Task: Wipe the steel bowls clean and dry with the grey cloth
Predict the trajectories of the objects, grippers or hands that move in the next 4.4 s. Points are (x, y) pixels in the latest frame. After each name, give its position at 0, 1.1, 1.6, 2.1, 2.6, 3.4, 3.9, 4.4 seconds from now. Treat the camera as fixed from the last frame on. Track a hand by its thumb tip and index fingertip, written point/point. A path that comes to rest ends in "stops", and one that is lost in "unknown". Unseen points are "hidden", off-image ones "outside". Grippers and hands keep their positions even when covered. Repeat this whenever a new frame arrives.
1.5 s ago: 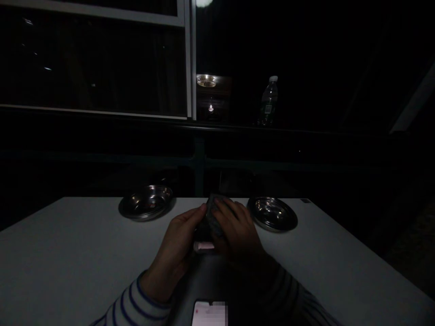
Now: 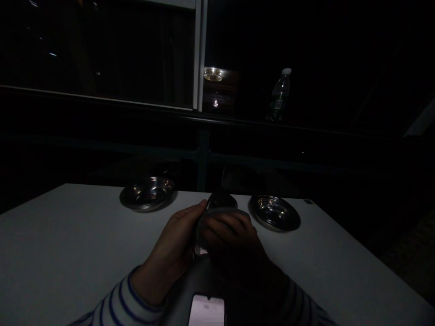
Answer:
steel bowl: (216, 216) (211, 214) (208, 220) (208, 216) (204, 227) (210, 224) (212, 219) (208, 222)
grey cloth: (217, 216) (222, 220) (216, 220) (217, 224) (213, 218) (213, 221) (224, 224) (213, 218)
left hand: (212, 206)/(216, 213) (207, 201)/(211, 206) (206, 202)/(211, 209) (204, 201)/(208, 212) (210, 205)/(214, 216) (198, 196)/(218, 214) (205, 198)/(209, 222) (202, 196)/(212, 214)
right hand: (208, 252)/(201, 231) (209, 256)/(198, 240) (215, 253)/(204, 235) (209, 255)/(198, 240) (209, 252)/(201, 232) (206, 252)/(200, 232) (206, 258)/(196, 239) (207, 254)/(200, 233)

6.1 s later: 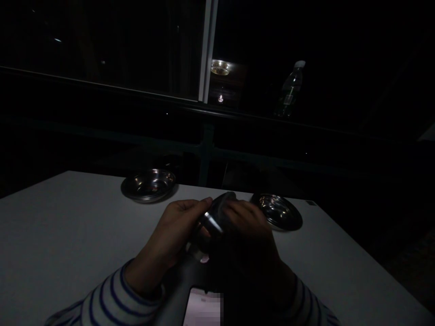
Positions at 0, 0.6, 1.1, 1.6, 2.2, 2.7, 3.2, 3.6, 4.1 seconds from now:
steel bowl: (213, 225) (208, 221) (209, 222) (215, 214) (210, 221) (218, 218) (219, 221) (214, 220) (213, 222)
grey cloth: (225, 208) (219, 210) (221, 207) (225, 223) (226, 208) (222, 218) (222, 217) (223, 214) (232, 208)
left hand: (215, 199)/(214, 217) (212, 197)/(213, 211) (212, 197)/(214, 211) (208, 195)/(209, 210) (212, 197)/(214, 214) (209, 191)/(216, 217) (209, 193)/(216, 217) stops
right hand: (225, 231)/(219, 212) (214, 240)/(209, 222) (209, 245)/(204, 225) (209, 250)/(201, 233) (218, 239)/(212, 219) (212, 243)/(206, 225) (210, 248)/(204, 228) (215, 247)/(208, 226) (228, 231)/(223, 215)

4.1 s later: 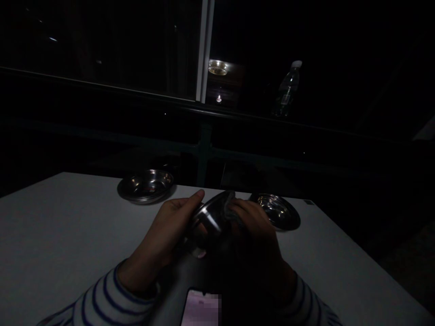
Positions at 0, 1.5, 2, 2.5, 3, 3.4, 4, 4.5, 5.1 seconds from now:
steel bowl: (209, 223) (211, 224) (210, 218) (209, 219) (211, 217) (212, 219) (217, 225) (217, 225) (219, 219)
grey cloth: (229, 208) (226, 207) (218, 216) (224, 213) (229, 209) (236, 206) (222, 213) (236, 207) (222, 217)
right hand: (225, 231)/(220, 215) (213, 238)/(213, 219) (216, 244)/(209, 226) (220, 241)/(214, 223) (227, 237)/(222, 220) (233, 232)/(227, 216) (217, 239)/(213, 223) (231, 225)/(227, 211) (222, 237)/(215, 223)

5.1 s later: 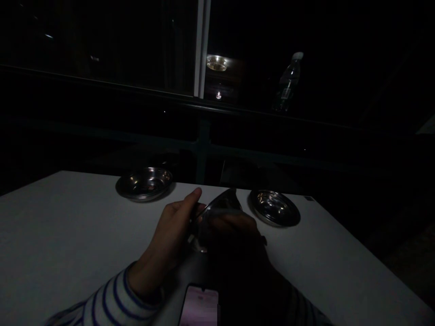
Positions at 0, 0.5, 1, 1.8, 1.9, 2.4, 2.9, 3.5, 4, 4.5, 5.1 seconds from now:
steel bowl: (217, 216) (214, 219) (214, 218) (217, 221) (218, 221) (212, 220) (211, 217) (209, 215) (208, 216) (213, 207) (211, 220)
grey cloth: (220, 214) (226, 206) (221, 210) (221, 206) (219, 210) (232, 203) (242, 200) (240, 199) (226, 201) (222, 213) (223, 202)
left hand: (203, 189)/(208, 215) (203, 191)/(211, 216) (201, 189)/(213, 212) (210, 195)/(203, 221) (210, 195)/(203, 221) (211, 195)/(208, 215) (212, 195)/(213, 208) (206, 192)/(208, 208) (205, 192)/(205, 208) (204, 191)/(204, 206) (202, 190)/(205, 215)
right hand: (220, 235)/(213, 220) (216, 236)/(214, 220) (214, 237)/(208, 224) (221, 230)/(218, 214) (220, 232)/(216, 217) (227, 228)/(221, 212) (244, 209)/(234, 197) (242, 209)/(232, 196) (218, 229)/(213, 211) (211, 239)/(202, 224) (213, 232)/(210, 216)

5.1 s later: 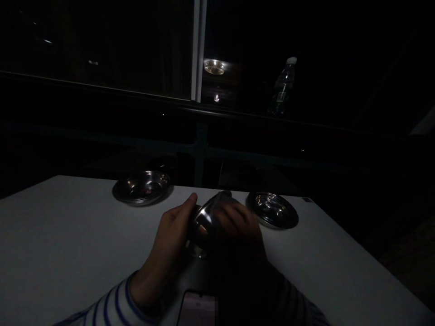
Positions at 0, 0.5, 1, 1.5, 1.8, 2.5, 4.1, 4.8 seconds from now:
steel bowl: (207, 224) (216, 218) (213, 225) (211, 224) (210, 223) hidden (211, 227) (213, 227)
grey cloth: (220, 205) (224, 214) (226, 201) (231, 205) (225, 200) (223, 215) (227, 207) (219, 210)
right hand: (210, 235)/(207, 219) (204, 243)/(201, 222) (218, 228)/(214, 213) (232, 217)/(223, 205) (217, 233)/(211, 216) (200, 252)/(192, 234) (219, 233)/(215, 217) (211, 242)/(207, 223)

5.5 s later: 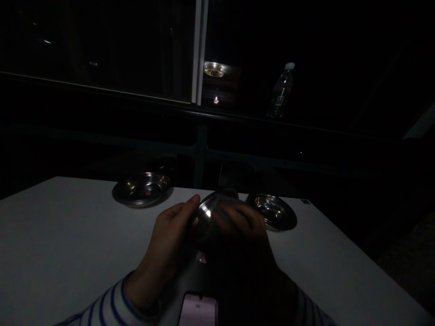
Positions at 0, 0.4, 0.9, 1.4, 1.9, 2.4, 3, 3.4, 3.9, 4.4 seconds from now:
steel bowl: (209, 223) (211, 219) (213, 220) (212, 225) (215, 223) (219, 210) (219, 209) (221, 212) (216, 224) (222, 214)
grey cloth: (225, 202) (231, 199) (233, 200) (229, 199) (234, 203) (227, 211) (230, 214) (229, 218) (234, 201) (230, 209)
left hand: (203, 198)/(200, 214) (202, 196)/(198, 213) (205, 199)/(200, 219) (204, 199)/(201, 227) (211, 206)/(218, 213) (205, 203)/(210, 209) (203, 201)/(208, 211) (201, 201)/(202, 224) (208, 203)/(211, 219) (213, 208)/(218, 208)
right hand: (217, 239)/(213, 216) (225, 230)/(221, 209) (231, 224)/(227, 204) (220, 232)/(215, 215) (238, 218)/(230, 199) (213, 240)/(203, 224) (211, 246)/(202, 229) (207, 248)/(199, 230) (224, 231)/(219, 213) (214, 240)/(205, 221)

